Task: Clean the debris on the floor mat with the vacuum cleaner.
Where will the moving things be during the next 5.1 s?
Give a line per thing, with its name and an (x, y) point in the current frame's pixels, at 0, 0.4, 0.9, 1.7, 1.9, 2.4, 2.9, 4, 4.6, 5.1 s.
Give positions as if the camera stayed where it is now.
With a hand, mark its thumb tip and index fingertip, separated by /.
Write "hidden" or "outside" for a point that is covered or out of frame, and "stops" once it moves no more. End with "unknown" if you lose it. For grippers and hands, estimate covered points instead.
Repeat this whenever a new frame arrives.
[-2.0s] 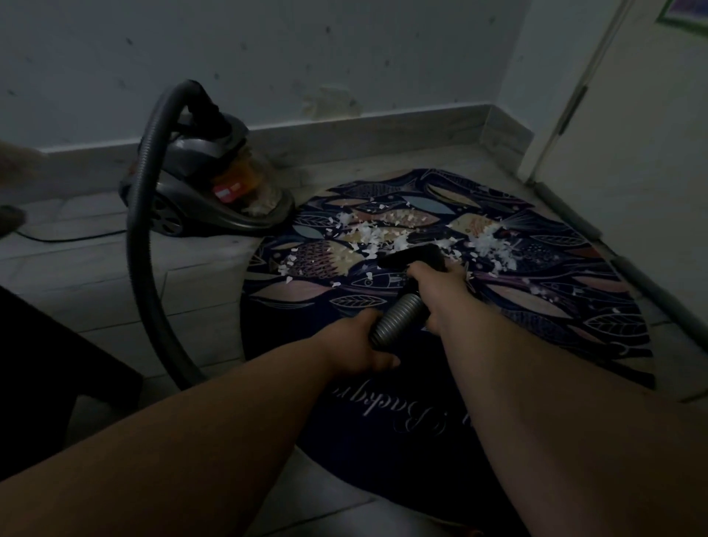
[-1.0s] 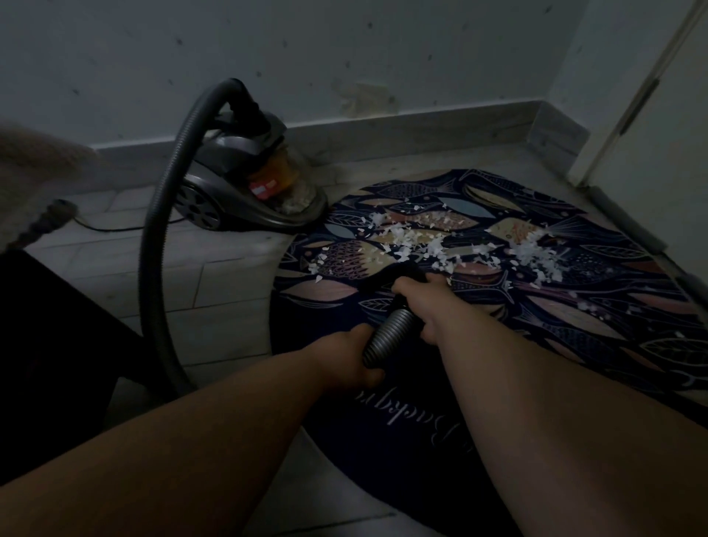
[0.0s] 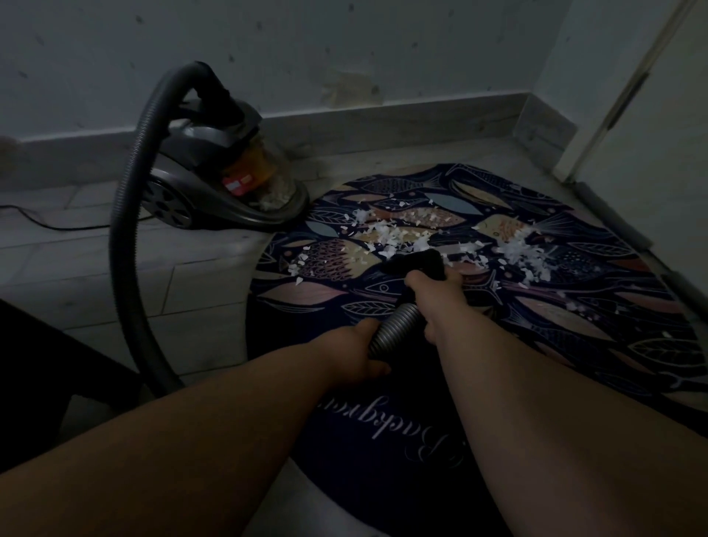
gray ribbed vacuum hose with black nozzle: (404, 318) (375, 310) (349, 315) (338, 314) (333, 312) (313, 310) (390, 312) (478, 330) (477, 330) (487, 329)
left hand: (390, 366)/(381, 322) (364, 358)/(353, 316) (339, 363)/(325, 323) (327, 367)/(311, 328) (324, 362)/(309, 326) (304, 356)/(290, 322) (381, 361)/(369, 315) (466, 374)/(454, 326) (466, 379)/(454, 328) (469, 382)/(460, 329)
right hand: (404, 277)/(441, 268) (377, 273)/(410, 261) (346, 277)/(374, 262) (330, 275)/(358, 261) (329, 273)/(354, 259) (308, 270)/(336, 259) (392, 272)/(426, 265) (485, 286)/(524, 282) (484, 288)/(521, 285) (494, 290)/(528, 286)

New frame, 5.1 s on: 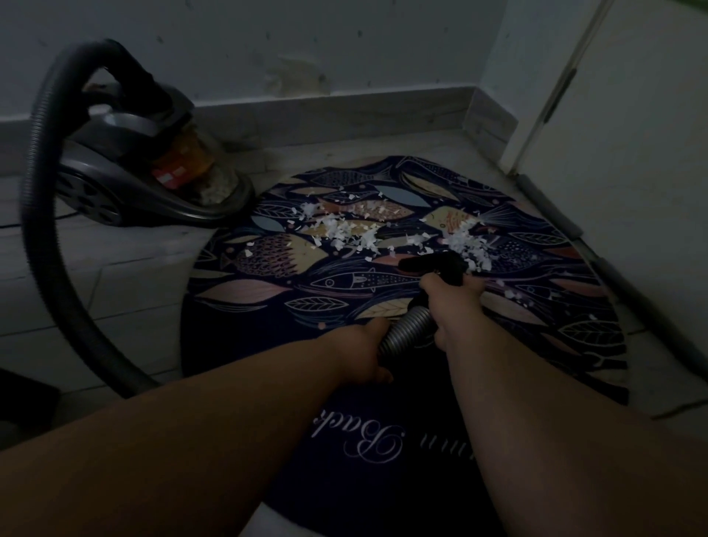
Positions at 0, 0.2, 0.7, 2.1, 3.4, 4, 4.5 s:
gray ribbed vacuum hose with black nozzle: (415, 321) (395, 316) (370, 307) (340, 296) (265, 292) (284, 295) (384, 307)
left hand: (393, 376)/(389, 322) (372, 371)/(371, 321) (350, 357)/(352, 304) (326, 345)/(321, 295) (254, 343)/(244, 303) (269, 345)/(263, 298) (369, 359)/(364, 305)
right hand: (423, 282)/(457, 277) (403, 276)/(435, 271) (365, 272)/(400, 258) (337, 257)/(375, 253) (263, 253)/(298, 243) (284, 258)/(318, 250) (388, 269)/(424, 263)

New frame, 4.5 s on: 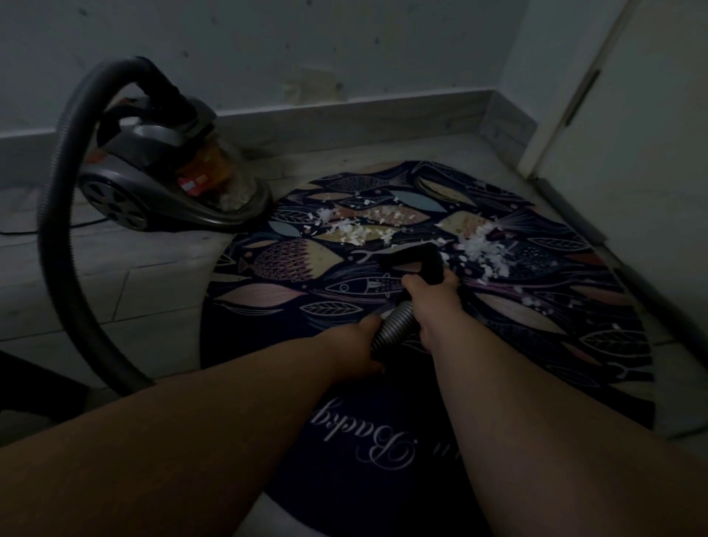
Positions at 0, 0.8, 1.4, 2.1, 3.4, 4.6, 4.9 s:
gray ribbed vacuum hose with black nozzle: (403, 316) (424, 310) (389, 295) (346, 291) (524, 352) (605, 412) (627, 415)
left hand: (387, 367)/(382, 313) (409, 357)/(406, 307) (374, 340)/(372, 294) (331, 336)/(330, 290) (487, 409)/(494, 341) (567, 465)/(572, 398) (585, 458)/(584, 406)
right hand: (407, 277)/(443, 272) (434, 271)/(472, 268) (392, 257)/(427, 252) (349, 254)/(384, 247) (540, 302)/(584, 306) (616, 360)/(660, 368) (651, 370)/outside

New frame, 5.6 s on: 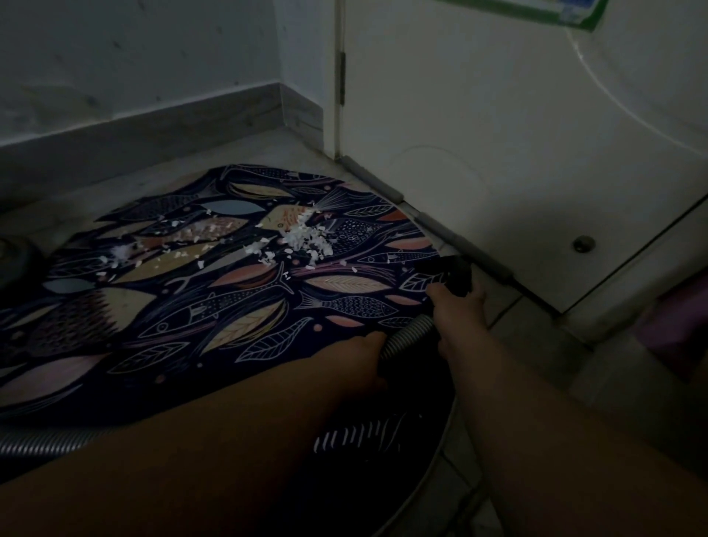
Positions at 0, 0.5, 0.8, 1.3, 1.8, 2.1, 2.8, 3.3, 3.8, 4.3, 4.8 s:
gray ribbed vacuum hose with black nozzle: (417, 329) (389, 327) (373, 329) (377, 326) (390, 315) (365, 314) (296, 333) (305, 329) (329, 318) (307, 317) (288, 309)
left hand: (387, 381)/(386, 336) (362, 384)/(360, 334) (346, 389)/(343, 332) (346, 381)/(346, 329) (361, 366)/(363, 322) (340, 367)/(339, 316) (267, 402)/(267, 345) (273, 396)/(272, 345) (301, 377)/(302, 320) (279, 377)/(278, 329) (258, 372)/(257, 325)
right hand: (429, 285)/(464, 284) (390, 282)/(430, 274) (376, 283)/(413, 275) (385, 283)/(423, 275) (401, 273)/(440, 266) (372, 272)/(410, 262) (294, 284)/(336, 268) (302, 281)/(346, 264) (335, 275)/(374, 261) (308, 273)/(346, 258) (285, 260)/(329, 249)

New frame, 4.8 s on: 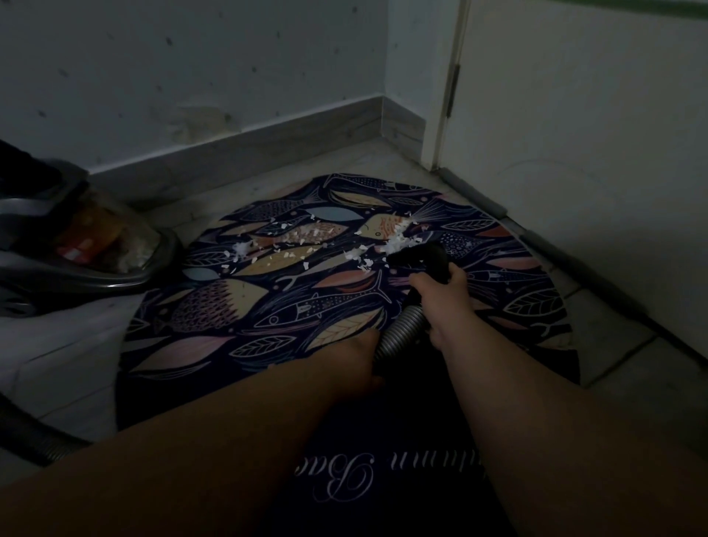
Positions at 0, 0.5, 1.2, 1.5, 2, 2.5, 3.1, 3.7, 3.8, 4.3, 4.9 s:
gray ribbed vacuum hose with black nozzle: (409, 321) (419, 309) (428, 317) (443, 327) (476, 342) (485, 343) (518, 355) (510, 354) (505, 352) (492, 355) (466, 357)
left hand: (384, 379)/(380, 332) (396, 355)/(392, 311) (405, 369)/(400, 324) (418, 383)/(414, 335) (449, 395)/(445, 337) (460, 396)/(456, 343) (493, 409)/(486, 356) (486, 407)/(483, 346) (481, 407)/(480, 345) (471, 413)/(468, 350) (445, 412)/(441, 349)
right hand: (409, 272)/(447, 264) (431, 269)/(471, 263) (440, 271)/(480, 263) (453, 284)/(492, 276) (491, 299)/(536, 296) (483, 305)/(534, 295) (524, 315)/(565, 306) (519, 314)/(554, 307) (511, 311)/(546, 304) (495, 308)/(528, 303) (479, 314)/(518, 310)

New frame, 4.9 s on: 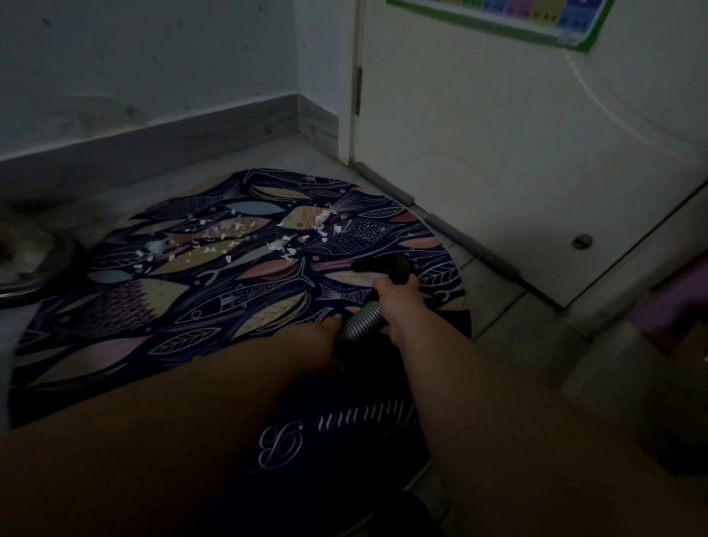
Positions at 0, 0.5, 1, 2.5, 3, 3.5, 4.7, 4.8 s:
gray ribbed vacuum hose with black nozzle: (367, 317) (313, 311) (288, 306) (283, 301) (286, 298) (323, 289) (336, 268) (336, 270)
left hand: (346, 360)/(344, 311) (292, 359)/(289, 311) (266, 353)/(261, 305) (263, 344)/(259, 302) (269, 343)/(263, 300) (306, 333)/(301, 295) (321, 303)/(314, 280) (324, 307)/(315, 280)
right hand: (378, 280)/(412, 275) (318, 273)/(355, 265) (294, 270)/(329, 259) (294, 263)/(326, 253) (296, 261)/(327, 251) (323, 256)/(366, 238) (343, 237)/(375, 227) (342, 238)/(374, 228)

